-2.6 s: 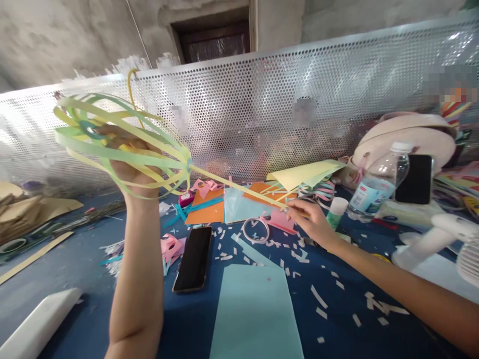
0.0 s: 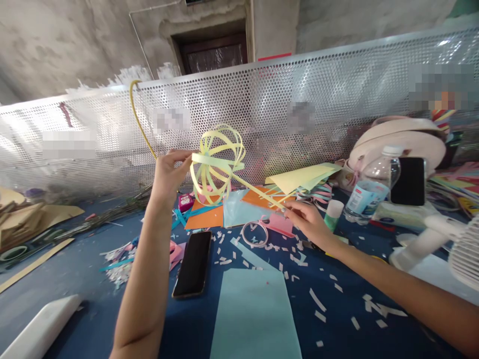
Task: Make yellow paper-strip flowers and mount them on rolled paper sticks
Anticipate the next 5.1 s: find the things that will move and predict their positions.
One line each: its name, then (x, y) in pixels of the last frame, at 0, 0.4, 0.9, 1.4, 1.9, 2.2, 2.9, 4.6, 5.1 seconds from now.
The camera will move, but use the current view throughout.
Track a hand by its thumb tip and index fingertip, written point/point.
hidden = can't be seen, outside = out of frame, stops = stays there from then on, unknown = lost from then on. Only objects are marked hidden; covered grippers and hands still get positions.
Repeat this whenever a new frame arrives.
yellow paper-strip flower: (217, 165) (224, 164) (233, 178) (205, 162) (214, 165) (228, 173) (259, 195) (287, 213) (286, 211)
yellow rolled paper stick: (239, 181) (242, 182) (241, 183) (227, 177) (229, 177) (230, 176) (236, 178) hidden (249, 199)
left hand: (196, 156)/(196, 154) (210, 161)/(212, 161) (226, 171)/(228, 168) (198, 161)/(199, 161) (210, 167)/(211, 164) (222, 170)/(223, 169) (249, 185)/(249, 184) (262, 190)/(261, 197) (256, 191)/(259, 192)

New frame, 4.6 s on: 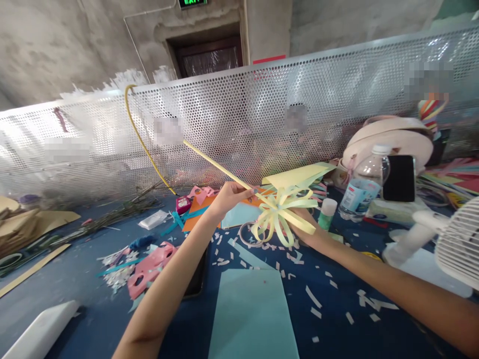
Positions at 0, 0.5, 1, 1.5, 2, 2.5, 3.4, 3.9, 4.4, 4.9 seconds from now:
yellow paper-strip flower: (281, 212) (281, 211) (280, 216) (277, 216) (283, 223) (285, 229) (282, 229) (279, 218) (284, 164) (259, 160)
yellow rolled paper stick: hidden (245, 200) (237, 211) (237, 212) (230, 226) (245, 240) (241, 246) (244, 231) (255, 185) (254, 232)
left hand: (257, 191)/(257, 198) (251, 192)/(254, 193) (270, 210)/(279, 201) (274, 210)/(274, 209) (274, 216)/(277, 217) (274, 222)/(278, 224) (273, 229)/(274, 229) (268, 217)/(277, 205) (254, 191)/(258, 201) (261, 190)/(263, 194)

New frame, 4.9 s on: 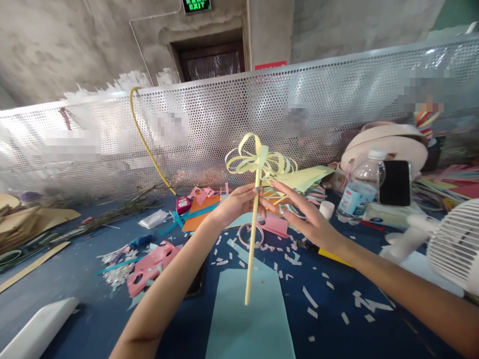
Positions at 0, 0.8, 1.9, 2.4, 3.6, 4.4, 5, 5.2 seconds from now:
yellow paper-strip flower: (259, 162) (285, 173) (287, 177) (287, 175) (265, 165) (290, 178) stops
yellow rolled paper stick: (253, 231) (259, 239) (261, 246) (261, 249) (256, 234) (261, 239) (260, 225) (267, 214)
left hand: (260, 190)/(262, 195) (276, 202)/(276, 209) (278, 206)/(280, 214) (281, 206)/(280, 215) (263, 190)/(265, 200) (281, 205)/(282, 216) (276, 198)/(279, 212) (275, 199)/(281, 212)
right hand: (284, 211)/(278, 181) (289, 202)/(290, 173) (289, 201)/(282, 184) (289, 200)/(284, 183) (296, 197)/(289, 176) (291, 201)/(287, 178) (285, 210)/(276, 191) (288, 207)/(278, 189)

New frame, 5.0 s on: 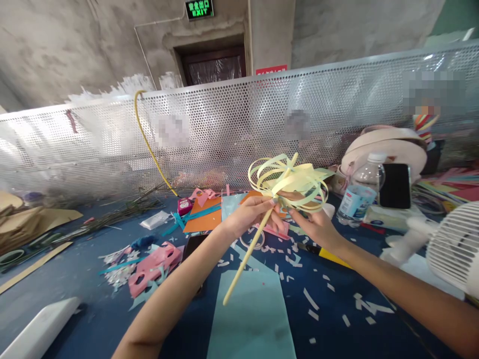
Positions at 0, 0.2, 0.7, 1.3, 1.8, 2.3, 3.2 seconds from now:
yellow paper-strip flower: (289, 182) (289, 180) (271, 165) (277, 195) (263, 203) (254, 216) (254, 224)
yellow rolled paper stick: (262, 226) (268, 215) (255, 182) (262, 197) (263, 202) (252, 211) (254, 220)
left hand: (277, 199)/(280, 213) (277, 201)/(283, 213) (256, 189)/(262, 195) (250, 204)/(256, 209) (240, 200)/(246, 202) (240, 206)/(245, 207) (239, 210)/(243, 213)
right hand: (286, 211)/(278, 193) (289, 209)/(280, 190) (305, 190)/(299, 172) (295, 197)/(295, 179) (286, 210)/(283, 181) (281, 224)/(268, 215) (277, 230)/(263, 213)

